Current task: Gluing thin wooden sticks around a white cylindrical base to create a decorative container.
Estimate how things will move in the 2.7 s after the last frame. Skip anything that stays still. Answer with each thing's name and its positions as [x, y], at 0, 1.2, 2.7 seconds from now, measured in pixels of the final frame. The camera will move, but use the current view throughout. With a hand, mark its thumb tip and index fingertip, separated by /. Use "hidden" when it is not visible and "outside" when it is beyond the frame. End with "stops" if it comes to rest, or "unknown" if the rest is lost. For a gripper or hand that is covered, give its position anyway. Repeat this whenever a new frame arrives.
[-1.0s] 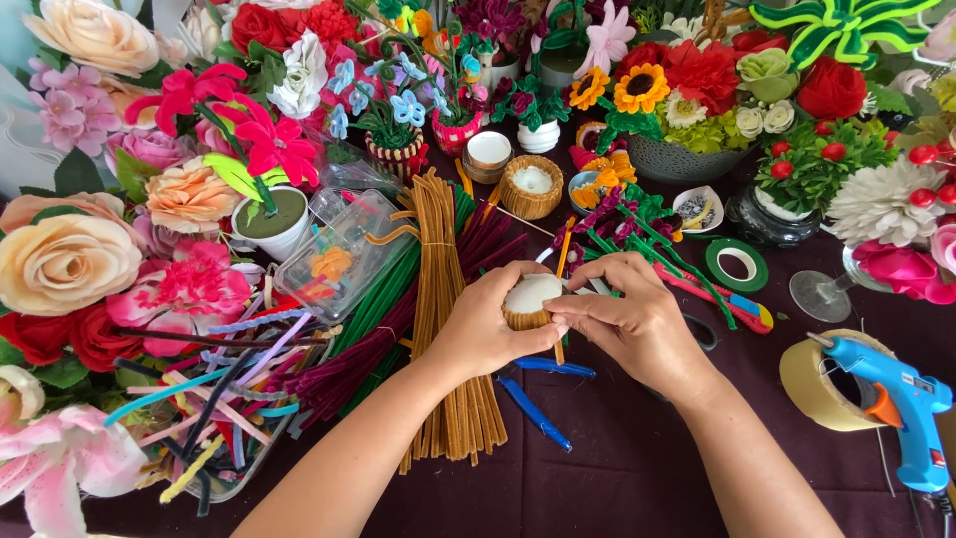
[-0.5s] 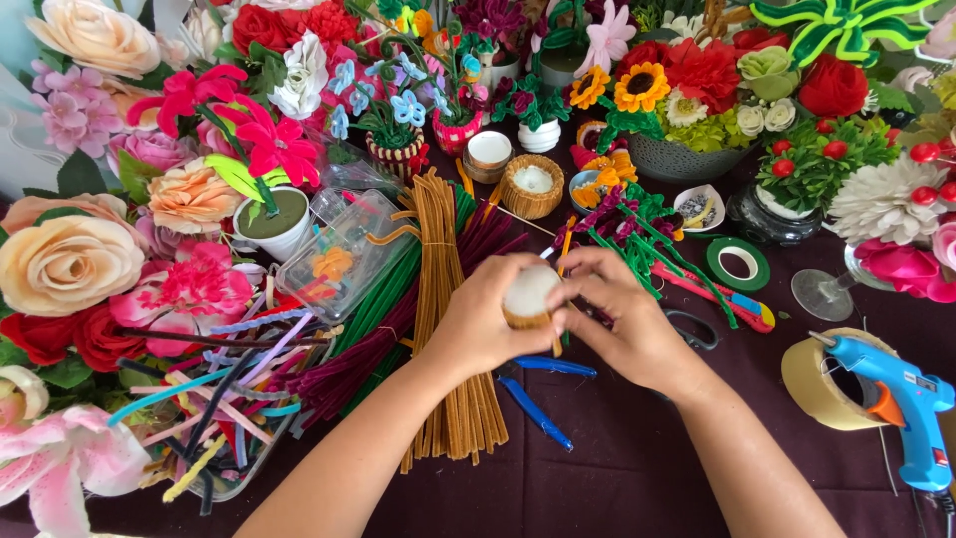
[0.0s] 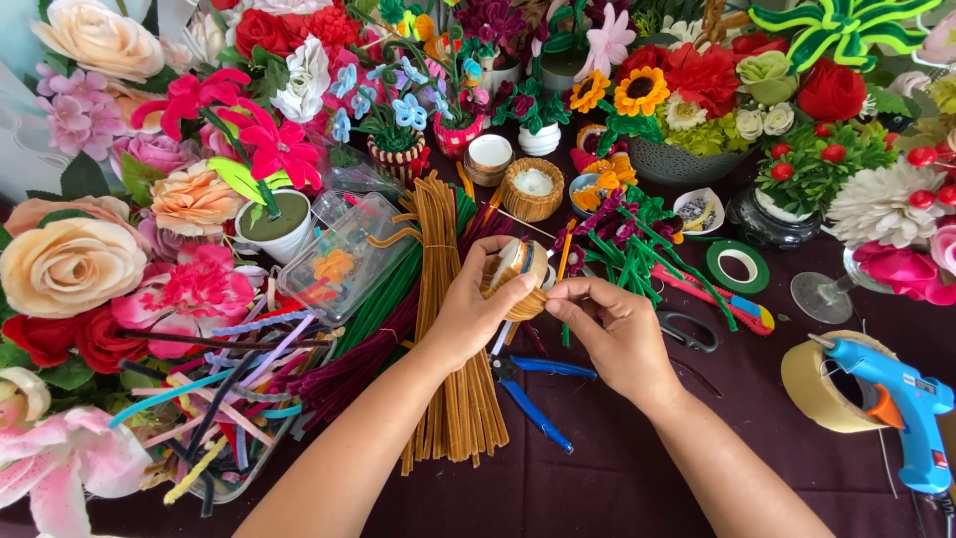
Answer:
left hand: [536, 282]/[519, 246] [534, 295]/[532, 257] [546, 315]/[519, 248]

